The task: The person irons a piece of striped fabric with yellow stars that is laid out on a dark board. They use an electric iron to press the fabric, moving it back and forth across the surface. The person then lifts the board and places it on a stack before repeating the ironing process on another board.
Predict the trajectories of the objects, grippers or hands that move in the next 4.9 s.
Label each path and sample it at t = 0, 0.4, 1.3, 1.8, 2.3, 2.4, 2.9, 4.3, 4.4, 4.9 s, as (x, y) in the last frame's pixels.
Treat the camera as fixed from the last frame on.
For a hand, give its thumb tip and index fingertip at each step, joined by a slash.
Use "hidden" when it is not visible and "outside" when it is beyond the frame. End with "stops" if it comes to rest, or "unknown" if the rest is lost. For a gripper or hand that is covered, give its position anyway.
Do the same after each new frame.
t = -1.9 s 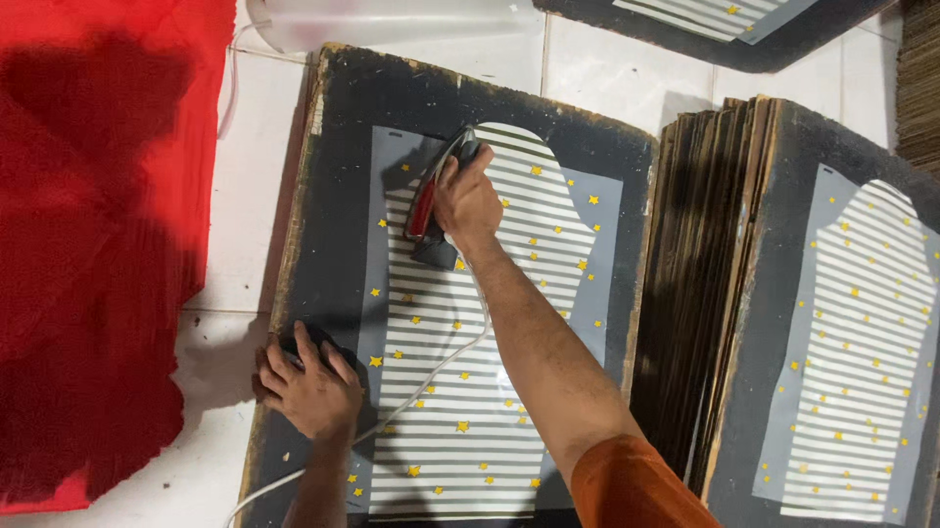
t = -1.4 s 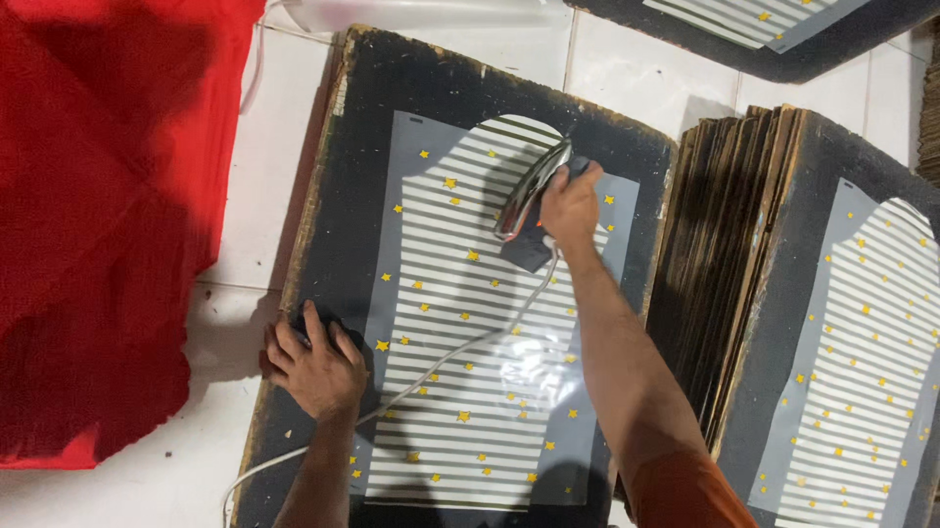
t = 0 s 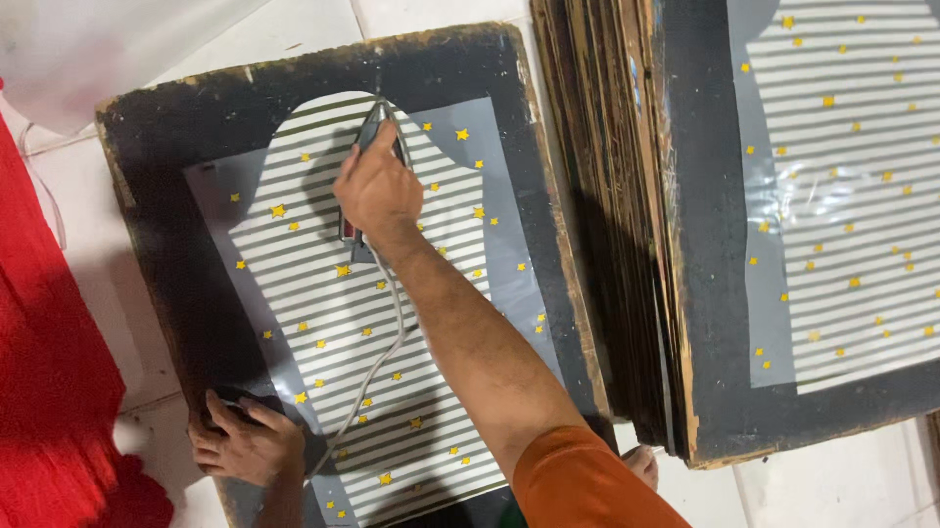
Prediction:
electric iron: (369, 176) (425, 191) (424, 200) (433, 192) (451, 214) (453, 211) (455, 218) (448, 295) stops
left hand: (247, 408)/(209, 398) (248, 409)/(207, 400) (241, 414)/(203, 409) (244, 413)/(205, 408) (243, 412)/(204, 406) (243, 413)/(205, 406) (234, 415)/(192, 410) (237, 412)/(193, 408) (236, 412)/(192, 408) (241, 409)/(201, 405)
right hand: (355, 155)/(384, 135) (428, 168)/(458, 145) (436, 163)/(460, 144) (437, 163)/(474, 129) (458, 180)/(495, 147) (463, 183)/(499, 150) (465, 189)/(490, 154) (463, 285)/(485, 249) (458, 286)/(479, 249) (450, 292)/(480, 254)

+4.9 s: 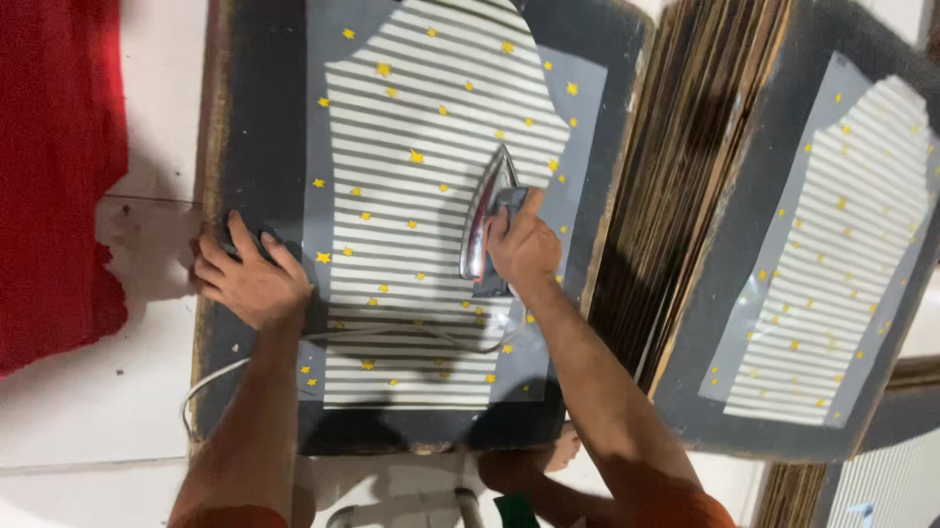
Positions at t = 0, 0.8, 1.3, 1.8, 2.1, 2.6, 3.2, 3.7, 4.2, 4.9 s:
electric iron: (492, 220) (531, 239) (470, 226) (412, 177) (409, 178) (385, 117) (361, 182) (361, 195) (358, 238) (355, 248)
left hand: (266, 243)/(230, 221) (290, 243)/(254, 220) (272, 244)/(238, 221) (261, 245)/(227, 222) (257, 247)/(225, 225) (256, 245)/(227, 223) (261, 247)/(231, 230) (274, 340)/(250, 313) (288, 381)/(260, 361) (329, 321)/(289, 292)
right hand: (500, 221)/(538, 200) (520, 254)/(542, 234) (468, 231)/(483, 208) (412, 169)/(431, 153) (409, 166)/(430, 153) (383, 92)/(406, 80) (358, 175)/(386, 145) (358, 181)/(379, 165) (360, 228)/(386, 206) (346, 256)/(363, 235)

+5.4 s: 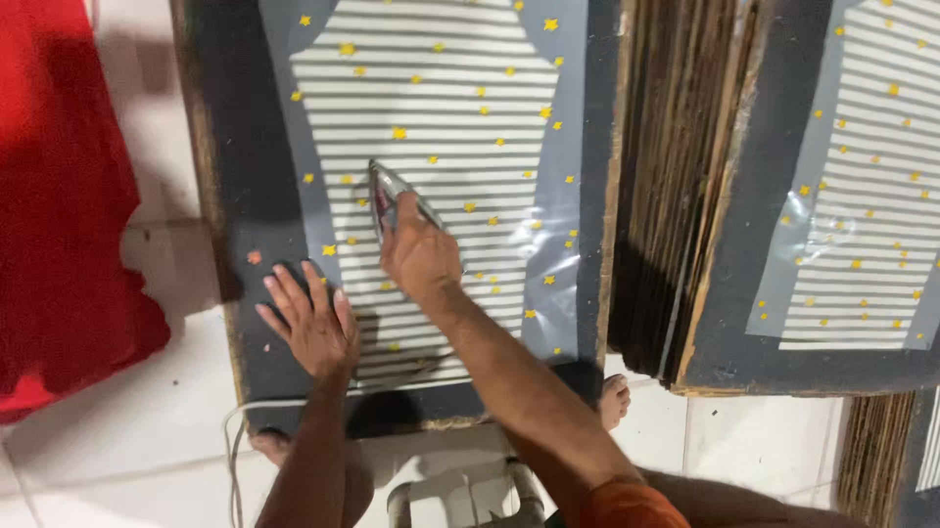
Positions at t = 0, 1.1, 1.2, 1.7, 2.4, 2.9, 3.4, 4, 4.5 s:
electric iron: (399, 214) (350, 303) (348, 301) (354, 301) (356, 307) (410, 321) (362, 321) (379, 315) (422, 304)
left hand: (335, 298)/(306, 269) (282, 354)/(258, 324) (288, 366)/(271, 337) (378, 412)/(366, 416) (379, 394)/(338, 353) (369, 390)/(334, 354) (357, 380)/(330, 349) (345, 378)/(334, 334) (358, 377)/(331, 337)
right hand: (388, 233)/(400, 212) (348, 298)/(364, 278) (348, 297)/(364, 279) (349, 300)/(368, 277) (349, 307)/(366, 281) (409, 326)/(425, 305) (361, 329)/(374, 303) (365, 346)/(376, 311) (413, 331)/(421, 304)

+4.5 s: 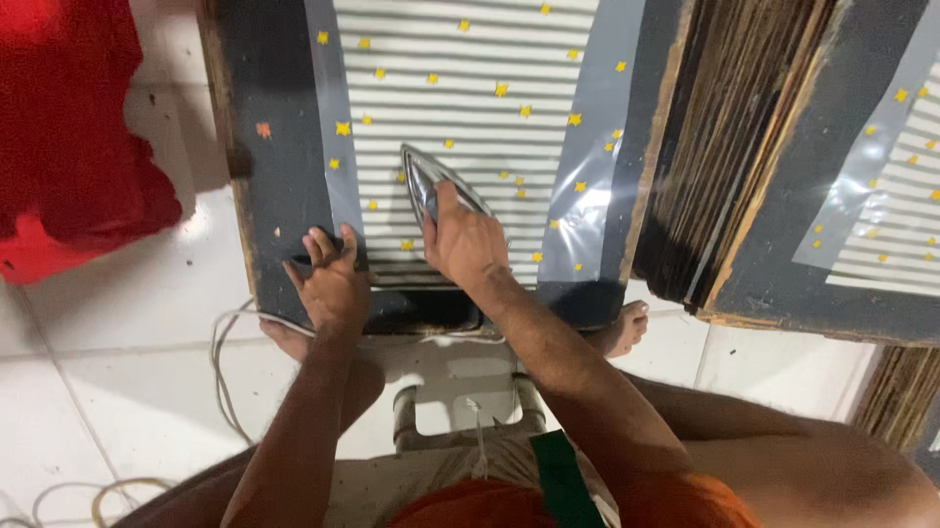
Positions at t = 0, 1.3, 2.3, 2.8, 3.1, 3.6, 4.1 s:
electric iron: (444, 202) (534, 206) (524, 121) (518, 118) (519, 122) (468, 113) (430, 107)
left hand: (373, 279)/(348, 236) (372, 282)/(347, 236) (441, 246)/(407, 203) (436, 243)/(402, 201) (437, 244)/(403, 201) (438, 243)/(403, 200) (428, 243)/(395, 198)
right hand: (432, 230)/(443, 203) (524, 223)/(539, 203) (520, 122)/(537, 105) (518, 119)/(535, 99) (519, 120)/(535, 100) (469, 121)/(482, 97) (419, 93)/(441, 73)

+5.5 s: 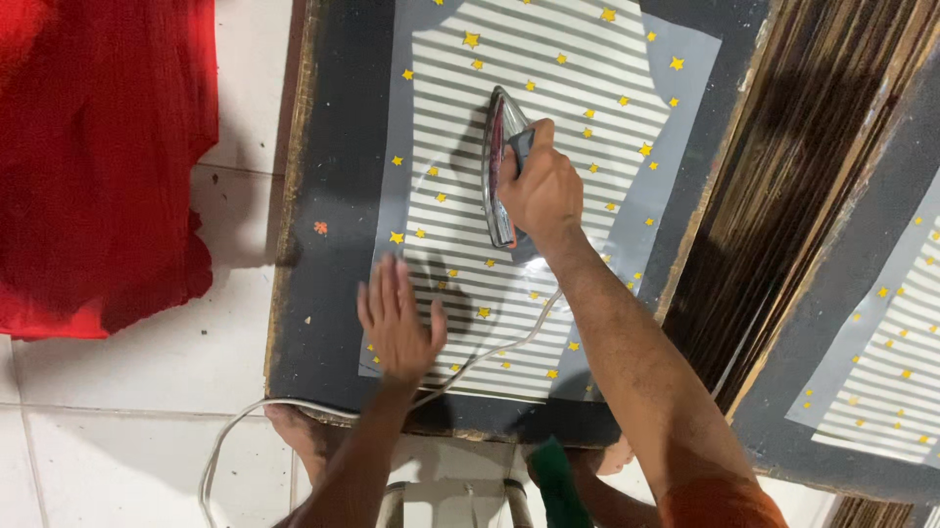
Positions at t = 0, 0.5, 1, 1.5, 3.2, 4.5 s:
electric iron: (508, 167) (479, 72) (533, 67) (597, 77) (388, 381) (8, 371)
left hand: (437, 304)/(404, 268) (437, 281)/(407, 244) (438, 283)/(410, 245) (436, 282)/(410, 244) (402, 429)/(437, 457) (50, 394)/(27, 403)
right hand: (510, 160)/(529, 146) (475, 67)/(508, 33) (542, 34)/(568, 23) (612, 46)/(642, 39) (439, 414)/(438, 385) (600, 414)/(604, 382)

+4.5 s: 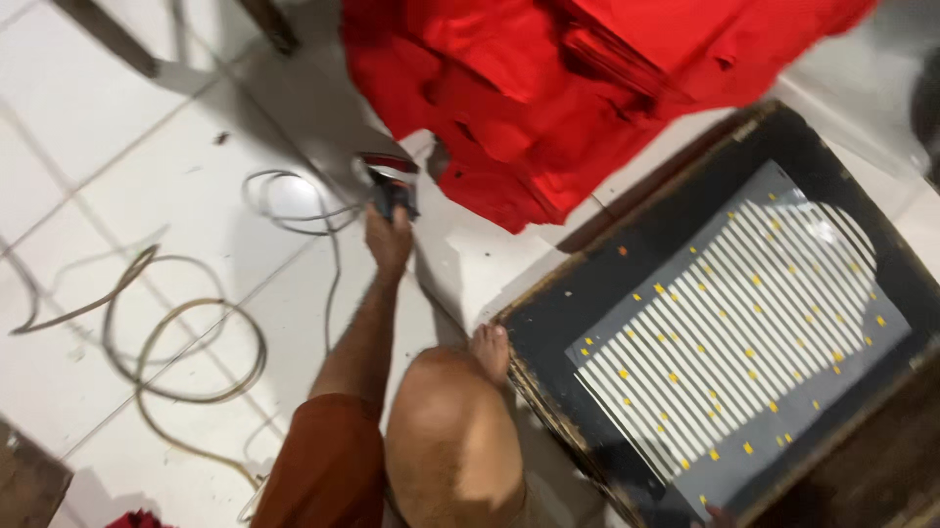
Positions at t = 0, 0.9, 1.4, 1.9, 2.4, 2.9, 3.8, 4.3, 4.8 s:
electric iron: (388, 182) (389, 160) (389, 160) (389, 160) (389, 160) (389, 160) hidden hidden hidden
dark board with striped fabric and star film: (727, 337) (719, 323) (811, 366) outside outside outside stops
left hand: (401, 209)/(378, 205) (394, 228)/(379, 216) (528, 284)/(534, 285) (740, 304)/(759, 295) (779, 497)/(775, 485) (508, 335)/(488, 324) outside outside outside
right hand: (687, 508)/(700, 486) (692, 504)/(721, 514) outside outside outside outside (469, 325)/(471, 331) (502, 372)/(479, 345) outside

